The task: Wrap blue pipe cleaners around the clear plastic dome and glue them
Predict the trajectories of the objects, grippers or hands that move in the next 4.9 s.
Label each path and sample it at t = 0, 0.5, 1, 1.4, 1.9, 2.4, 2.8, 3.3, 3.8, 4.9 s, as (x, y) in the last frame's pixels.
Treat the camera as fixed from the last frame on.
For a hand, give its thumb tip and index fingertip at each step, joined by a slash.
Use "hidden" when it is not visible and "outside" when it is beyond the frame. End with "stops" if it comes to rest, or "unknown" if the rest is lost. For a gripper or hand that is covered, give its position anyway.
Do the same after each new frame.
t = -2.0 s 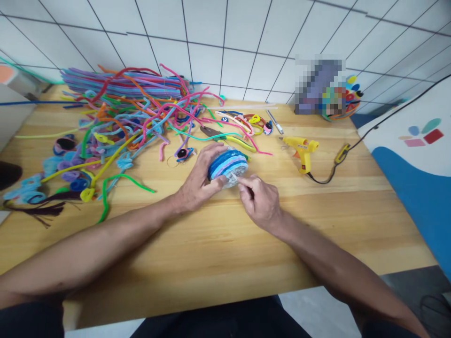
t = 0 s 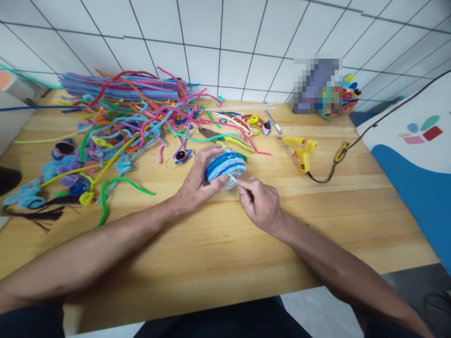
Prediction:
small metal scissors: (237, 183) (235, 183) (236, 182) (237, 185) (237, 186) (242, 182) (258, 188) (270, 189) (265, 182) hidden
right hand: (241, 187)/(232, 182) (240, 188)/(231, 182) (240, 188)/(232, 182) (240, 189)/(232, 183) (239, 189)/(231, 183) (243, 184)/(240, 180) (257, 175)/(252, 174) (269, 165)/(264, 183) (266, 165)/(257, 166) (252, 173)/(255, 179)

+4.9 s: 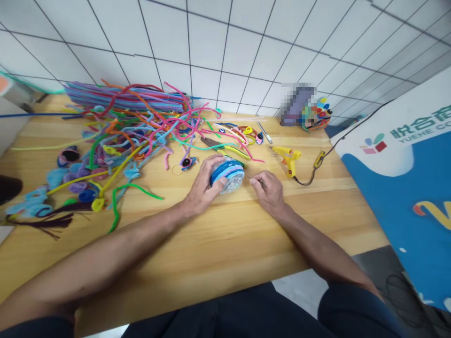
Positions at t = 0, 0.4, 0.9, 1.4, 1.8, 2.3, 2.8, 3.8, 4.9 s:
left hand: (227, 181)/(226, 161) (230, 183)/(224, 161) (226, 177)/(222, 159) (229, 177)/(222, 160) (232, 177)/(224, 162) (219, 178)/(224, 162) (225, 178)/(227, 160) (227, 180)/(228, 163) (216, 164)/(213, 166)
right hand: (250, 179)/(252, 183) (245, 185)/(245, 174) (233, 194)/(240, 168) (230, 194)/(239, 167) (232, 195)/(243, 168) (224, 194)/(236, 159) (228, 194)/(242, 159) (227, 195)/(241, 161) (231, 194)/(248, 159)

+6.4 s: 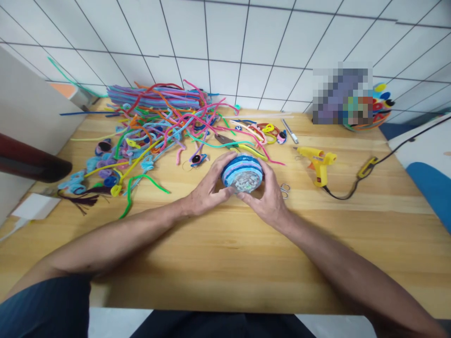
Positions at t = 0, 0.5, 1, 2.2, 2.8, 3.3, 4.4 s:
left hand: (236, 192)/(239, 155) (240, 194)/(237, 154) (244, 200)/(236, 152) (245, 198)/(236, 156) (247, 197)/(236, 155) (251, 199)/(238, 156) (243, 191)/(231, 157)
right hand: (235, 193)/(255, 157) (238, 194)/(257, 157) (248, 190)/(256, 160) (248, 188)/(254, 160) (249, 187)/(255, 161) (252, 186)/(260, 163) (245, 186)/(251, 160)

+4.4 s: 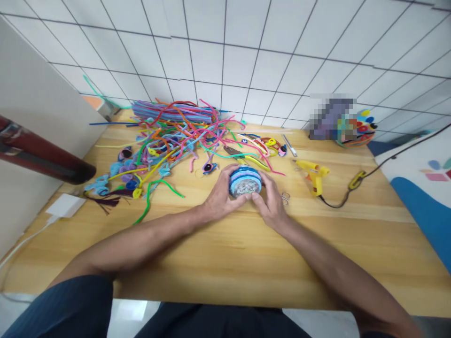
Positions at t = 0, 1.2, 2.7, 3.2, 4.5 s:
yellow hot glue gun: (314, 174) (314, 174) (285, 202) (275, 208) (278, 208)
right hand: (252, 193)/(257, 170) (250, 191)/(253, 169) (281, 210)/(277, 198) (274, 214)/(268, 201) (276, 216)/(271, 203)

